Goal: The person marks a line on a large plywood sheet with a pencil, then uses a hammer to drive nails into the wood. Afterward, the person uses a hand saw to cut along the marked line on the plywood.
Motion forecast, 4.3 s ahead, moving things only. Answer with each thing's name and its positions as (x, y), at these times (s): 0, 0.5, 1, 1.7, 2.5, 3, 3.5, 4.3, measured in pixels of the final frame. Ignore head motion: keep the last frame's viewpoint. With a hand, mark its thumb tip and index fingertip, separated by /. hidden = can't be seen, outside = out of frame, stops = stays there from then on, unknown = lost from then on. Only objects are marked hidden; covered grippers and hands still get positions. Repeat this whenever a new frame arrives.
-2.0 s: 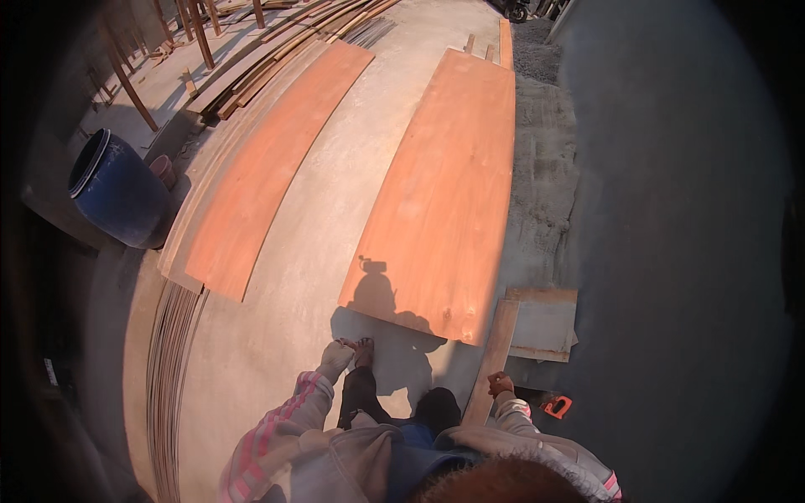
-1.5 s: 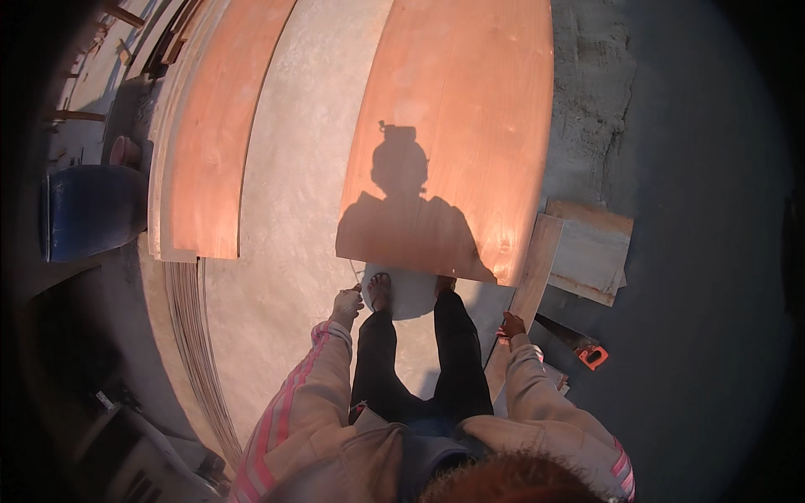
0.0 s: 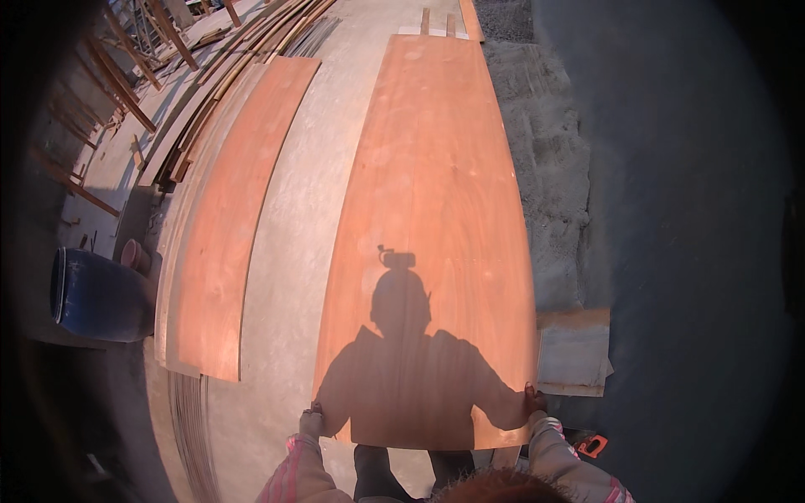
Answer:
large plywood sheet: (428, 189) (422, 131) (380, 197) (396, 178) (392, 132) (389, 120) (435, 68) (435, 68)
left hand: (319, 403)/(317, 412) (323, 280)/(326, 289) (308, 257)/(308, 263) (322, 201)/(316, 213) (341, 172)/(336, 178) (347, 167)/(336, 171) (342, 250)/(333, 252) (315, 293)/(322, 293)
right hand: (527, 384)/(530, 395) (543, 270)/(546, 275) (505, 261)/(522, 255) (522, 207)/(529, 211) (502, 173)/(514, 177) (479, 186)/(494, 180) (426, 285)/(435, 282) (472, 403)/(473, 401)

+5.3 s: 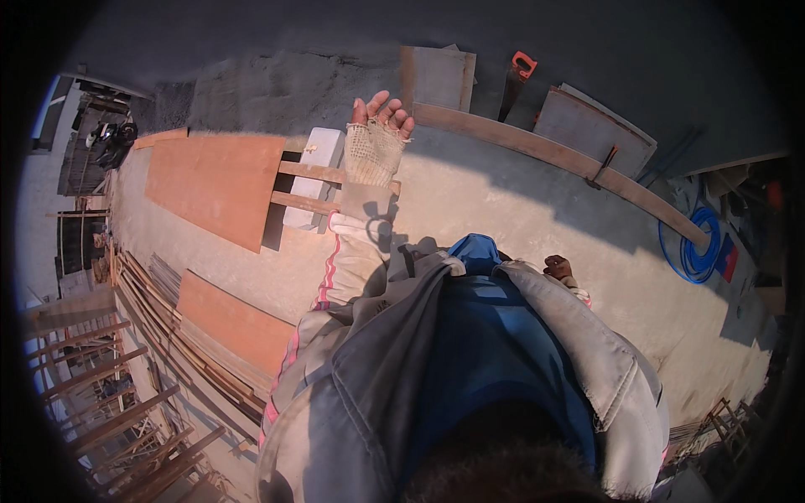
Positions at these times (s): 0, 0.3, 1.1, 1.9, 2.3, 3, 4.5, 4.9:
hand saw with orange handle: (516, 83) (516, 83) (516, 83) (523, 84) (520, 89) (531, 76) (403, 162) (311, 213)
left hand: (356, 99)/(385, 95) (407, 65)/(439, 63) (401, 14)/(421, 16) (396, 15)/(411, 13) (391, 26)/(400, 25) (404, 51)/(410, 57) (473, 328)/(467, 327) (450, 349)/(448, 345)
right hand: (545, 258)/(544, 257) (556, 243)/(555, 243) (552, 203)/(554, 202) (539, 74)/(537, 80) (526, 72)/(524, 78) (537, 67)/(536, 75) (404, 155)/(404, 151) (322, 209)/(323, 205)

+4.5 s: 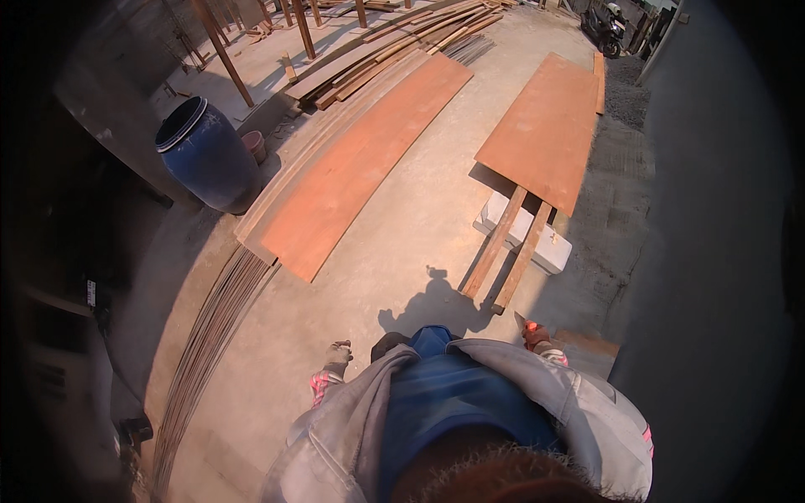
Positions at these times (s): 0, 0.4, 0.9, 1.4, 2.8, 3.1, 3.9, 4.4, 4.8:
hand saw with orange handle: (525, 326) (499, 206) (481, 120) (465, 66) (549, 8) outside (555, 4) outside (530, 12)
left hand: (355, 345)/(358, 340) (341, 317)/(344, 317) (347, 184)/(349, 184) (382, 135)/(384, 137) (463, 54)/(464, 58) (473, 46)/(474, 49) (515, 43)/(515, 47) (547, 44)/(546, 46) (562, 59)/(561, 61)
right hand: (530, 328)/(533, 328) (507, 243)/(510, 244) (479, 254)/(485, 259) (479, 158)/(482, 164) (571, 59)/(572, 63) (580, 44)/(585, 47) (549, 73)/(546, 76) (533, 57)/(528, 60) (510, 59)/(503, 60)

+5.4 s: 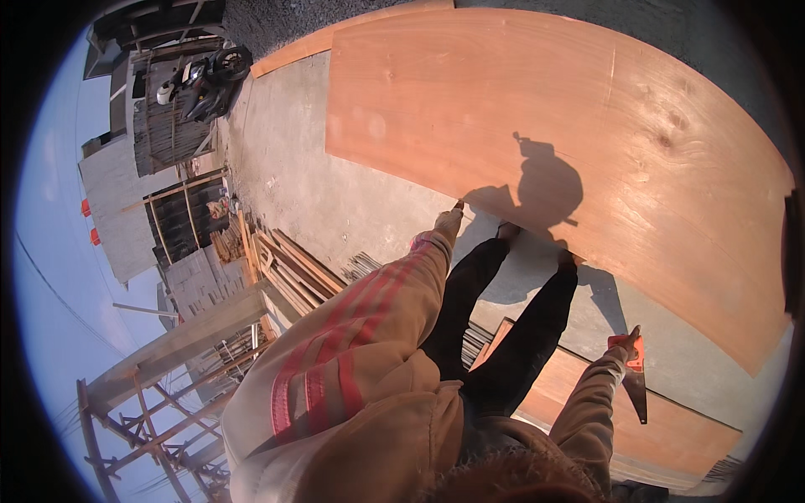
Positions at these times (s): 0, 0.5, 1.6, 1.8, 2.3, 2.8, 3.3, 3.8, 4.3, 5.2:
large plywood sheet: (566, 145) (524, 159) (624, 183) (655, 192) (664, 213) (670, 219) (674, 232) (688, 229) (720, 262) (720, 262)
hand saw with orange handle: (633, 375) (633, 330) (629, 314) (629, 313) (625, 318) (614, 319) (591, 322) (672, 367) (729, 334) (736, 370)
left hand: (464, 208)/(461, 218) (447, 198)/(453, 207) (484, 142)/(471, 126) (606, 107)/(602, 80) (665, 106)/(660, 68) (655, 110)/(657, 71) (625, 102)/(632, 64) (611, 89)/(613, 68) (627, 88)/(622, 79) (761, 257)/(769, 250)
right hand: (621, 338)/(636, 340) (644, 296)/(632, 310) (628, 286)/(622, 294) (620, 281)/(619, 289) (610, 281)/(609, 287) (600, 281)/(597, 290) (579, 284)/(578, 297) (657, 321)/(659, 335) (718, 302)/(718, 310) (732, 365)/(726, 369)

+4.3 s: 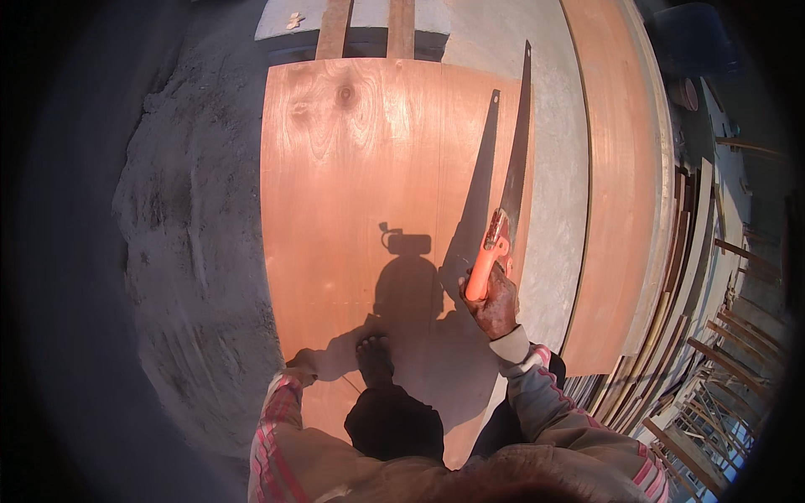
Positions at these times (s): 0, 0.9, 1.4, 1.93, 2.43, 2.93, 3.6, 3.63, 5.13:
hand saw with orange handle: (509, 201) (564, 173) (483, 128) (477, 130) (472, 135) stops
left hand: (303, 370)/(297, 371) (371, 99)/(352, 79) (389, 83)/(383, 69) (431, 77)/(426, 76) stops
right hand: (472, 283)/(482, 274) (560, 256)/(567, 258) (491, 201)/(500, 198) (484, 203)/(495, 207) (477, 207)/(489, 210) (471, 217)/(485, 217) (469, 213)/(483, 214) stops

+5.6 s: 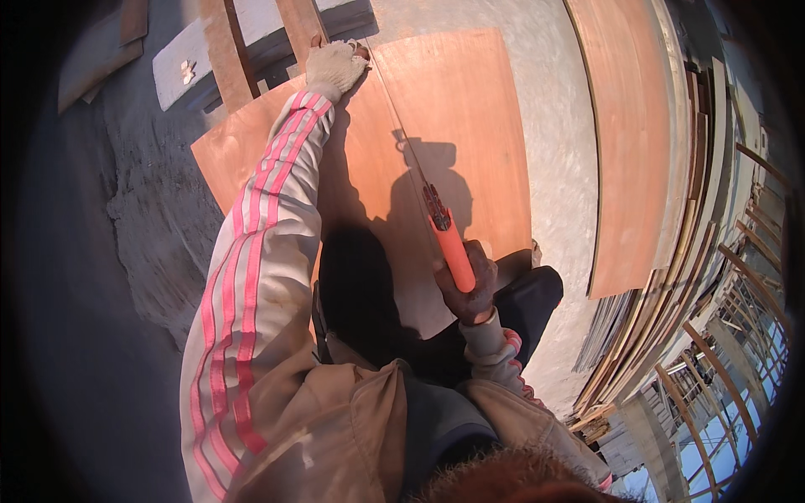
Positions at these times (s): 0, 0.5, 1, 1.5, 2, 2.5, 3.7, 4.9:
hand saw with orange handle: (420, 170) (408, 143) (408, 133) (407, 124) (409, 131) (412, 140) (408, 123) (417, 166)
left hand: (357, 54)/(353, 55) (353, 54)/(345, 53) (359, 57)/(354, 54) (365, 58)/(368, 59) (367, 58)/(362, 52) (365, 57)/(366, 57) (360, 39)/(354, 31) (367, 50)/(356, 46)
right hand: (433, 262)/(447, 247) (423, 230)/(432, 215) (429, 224)/(438, 213) (432, 211)/(442, 205) (433, 222)/(443, 215) (436, 242)/(446, 227) (433, 217)/(442, 215) (455, 274)/(462, 263)

